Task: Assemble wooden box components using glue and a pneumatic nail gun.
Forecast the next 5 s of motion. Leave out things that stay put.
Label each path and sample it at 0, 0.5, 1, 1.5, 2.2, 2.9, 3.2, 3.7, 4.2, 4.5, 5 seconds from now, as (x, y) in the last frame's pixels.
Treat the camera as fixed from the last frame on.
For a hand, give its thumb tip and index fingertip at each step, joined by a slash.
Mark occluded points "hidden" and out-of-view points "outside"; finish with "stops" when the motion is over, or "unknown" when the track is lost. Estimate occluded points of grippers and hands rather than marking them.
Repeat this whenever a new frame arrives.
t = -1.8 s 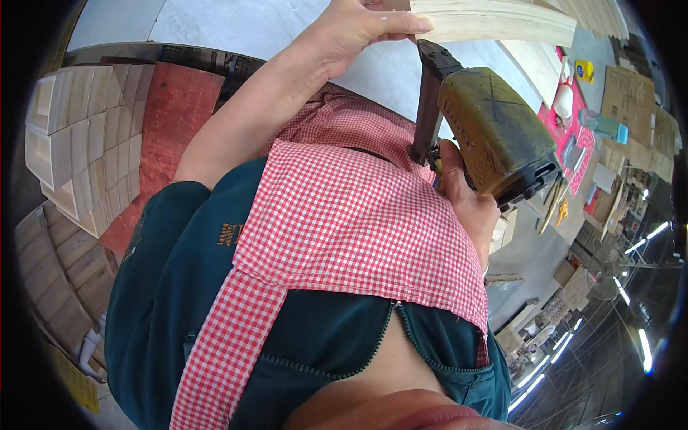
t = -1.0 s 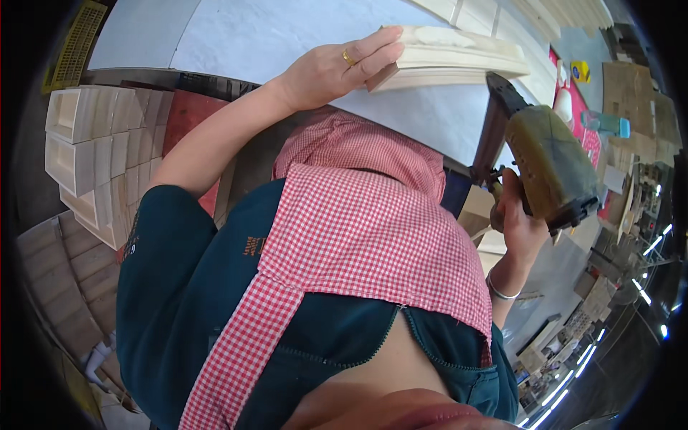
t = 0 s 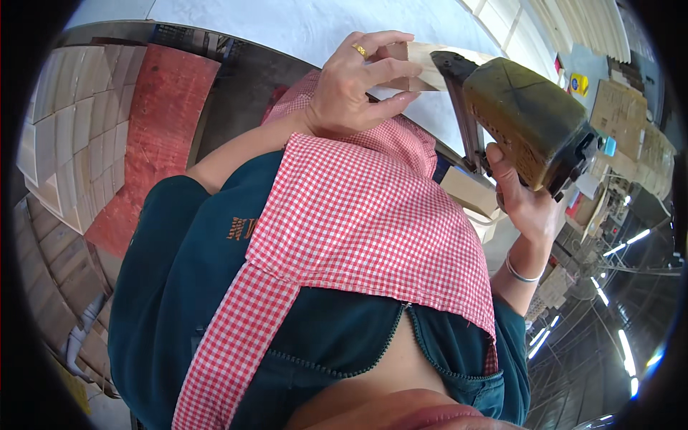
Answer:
rectangular wooden box frame: (435, 67) (419, 72) (417, 75) (434, 69) (451, 70) (453, 43) (476, 11) (477, 13) (471, 16) stops
pneumatic nail gun: (518, 118) (518, 98) (514, 95) (517, 121) (515, 139) (555, 140) (635, 147) (654, 153) (659, 158) (658, 154) (656, 152)
left hand: (407, 93)/(419, 74) (409, 96)/(413, 55) (409, 97)/(404, 47) (408, 94)/(399, 47) (409, 95)/(401, 49) (435, 62)/outside (552, 40)/outside (574, 70)/(601, 32) (555, 59)/(587, 25) (555, 57)/(590, 28) (553, 57)/(582, 19)
right hand: (492, 151)/(507, 137) (484, 136)/(507, 111) (484, 131)/(503, 103) (485, 158)/(508, 130) (476, 179)/(508, 155) (517, 176)/(549, 145) (606, 171)/(623, 157) (643, 179)/(650, 164) (652, 184)/(656, 140) (651, 182)/(654, 140) (656, 182)/(658, 151)

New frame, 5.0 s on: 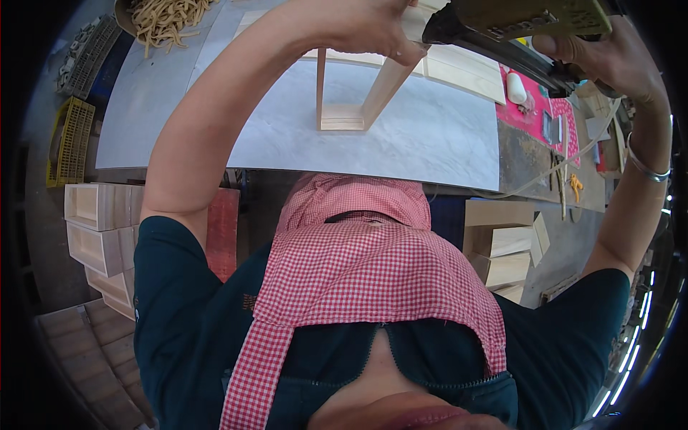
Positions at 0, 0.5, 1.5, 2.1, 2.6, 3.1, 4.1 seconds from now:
rectangular wooden box frame: (363, 77) (361, 76) (343, 112) (346, 116) (342, 115) (339, 117) (382, 69)
pneumatic nail gun: (521, 24) (528, 24) (527, 160) hidden hidden (525, 158) (529, 157)
white glue bottle with red nozzle: (516, 88) (516, 88) (516, 88) (516, 84) (525, 82) (491, 83) (512, 86)
left hand: (399, 62)/(414, 7) (401, 67)/(415, 11) (276, 78)/(274, 83) (241, 118)/(248, 128) (285, 133)/(268, 115) (272, 106)/(268, 88) (410, 19)/(412, 1)
right hand: (538, 44)/(534, 20) (547, 45)/(549, 26) (524, 165)/(534, 165) (511, 90)/(525, 96) (533, 84)/(536, 93) (497, 90)/(502, 98) (526, 155)/(538, 159)

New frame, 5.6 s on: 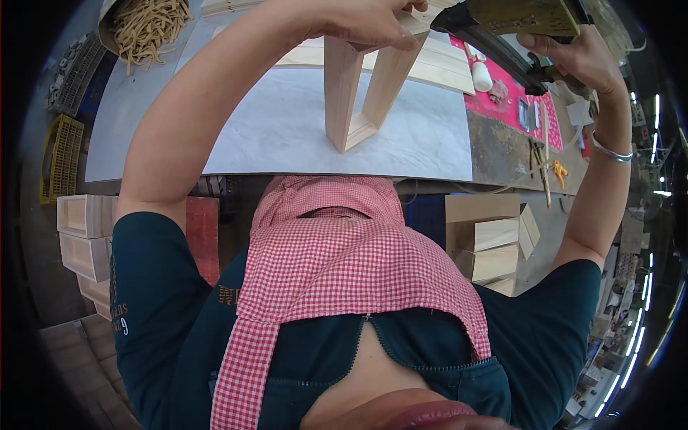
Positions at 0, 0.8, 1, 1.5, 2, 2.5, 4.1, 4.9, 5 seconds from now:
rectangular wooden box frame: (365, 81) (365, 80) (359, 79) (305, 104) (313, 109) stops
pneumatic nail gun: (516, 24) (506, 23) (511, 17) (512, 135) (504, 150) hidden (485, 143) stops
white glue bottle with red nozzle: (482, 76) (482, 76) (482, 76) (482, 76) (482, 76) (479, 70) (293, 113) (295, 78) (301, 77)
left hand: (413, 45)/(414, 21) (408, 43)/(404, 25) (402, 37)/(397, 18) (249, 70)/(255, 59) (222, 114)/(226, 112) (216, 140)/(218, 146) (334, 158)/(335, 142) stops
right hand: (519, 50)/(516, 21) (516, 45)/(514, 26) (521, 44)/(523, 25) (517, 155)/(521, 133) (510, 148)/(515, 146) (476, 73)/(494, 82) (308, 120)/(320, 85) (301, 81)/(321, 56) (308, 80)/(328, 55)

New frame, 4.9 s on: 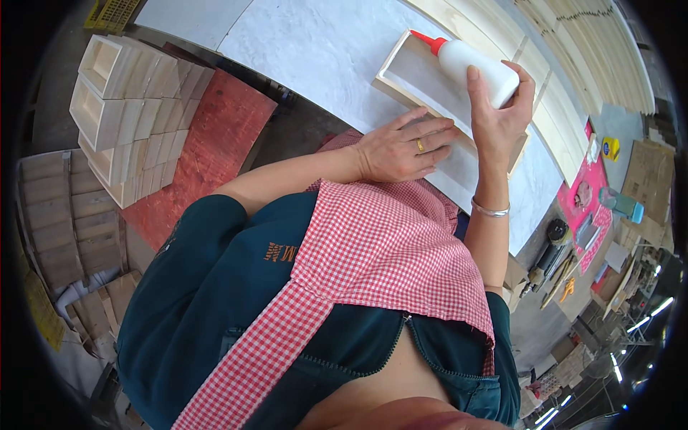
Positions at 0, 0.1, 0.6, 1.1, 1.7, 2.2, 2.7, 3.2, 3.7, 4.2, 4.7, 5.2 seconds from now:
white glue bottle with red nozzle: (473, 71) (479, 76) (523, 126) (551, 174) (553, 198) (540, 225) (455, 130) (472, 139) (514, 194) (534, 226) (562, 212) (583, 169)
left hand: (432, 162)/(446, 149) (432, 163)/(446, 149) (429, 165)/(441, 149) (427, 162)/(441, 146) (424, 159)/(441, 146) (425, 158)/(442, 145) (427, 161)/(436, 147) (427, 162)/(439, 147) (427, 160)/(439, 146) (421, 156)/(436, 144) (414, 158)/(431, 145) (389, 156)/(403, 137)
right hand: (470, 73)/(504, 65) (477, 77)/(510, 71) (520, 125)/(546, 125) (549, 172)/(566, 175) (552, 194)/(567, 198) (541, 221)/(557, 222) (461, 131)/(487, 118) (471, 138)/(502, 130) (517, 192)/(536, 190) (537, 224)/(550, 226) (558, 214)/(564, 221) (578, 165)/(585, 179)

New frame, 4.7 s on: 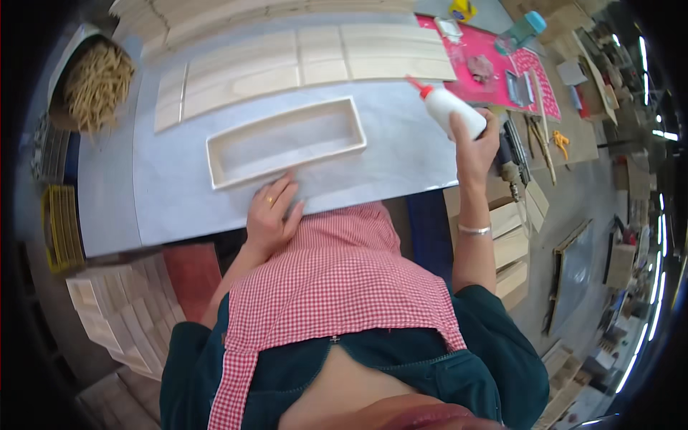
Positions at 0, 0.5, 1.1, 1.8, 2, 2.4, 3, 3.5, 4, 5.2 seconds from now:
white glue bottle with red nozzle: (451, 111) (459, 53) (463, 55) (469, 59) stops
thin rectangular wooden panel: hidden hidden hidden (523, 251) (522, 254) (561, 121) (280, 128) (274, 137) (272, 144) (283, 138)
left hand: (299, 204)/(297, 186) (289, 217)/(283, 196) (282, 205)/(285, 182) (291, 208)/(288, 180) (294, 210)/(292, 183) (275, 202)/(275, 191) (225, 191)/(214, 181) (220, 186)/(214, 181) (219, 188)/(214, 185) (215, 190)/(211, 185)
right hand: (454, 115)/(471, 112) (454, 55)/(472, 56) (530, 226)/(530, 234) (500, 243)/(501, 262) (510, 251)/(509, 266) (536, 155)/(555, 150) (354, 131)/(312, 84) (350, 136)/(310, 95) (347, 127)/(312, 103) (376, 147)/(377, 148)

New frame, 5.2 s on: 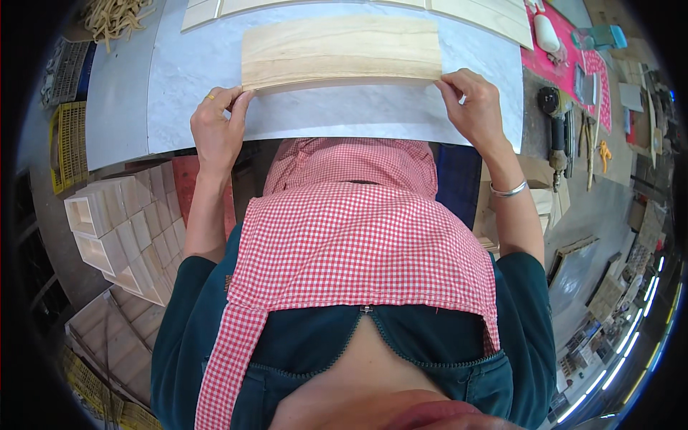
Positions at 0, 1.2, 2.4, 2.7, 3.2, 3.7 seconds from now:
left hand: (246, 96)/(242, 90) (232, 98)/(231, 99) (232, 84)/(227, 94) (232, 87)/(226, 99) (232, 83)/(227, 94) (230, 86)/(228, 94)
right hand: (443, 85)/(444, 86) (431, 95)/(431, 95) (428, 93)/(431, 93) stops

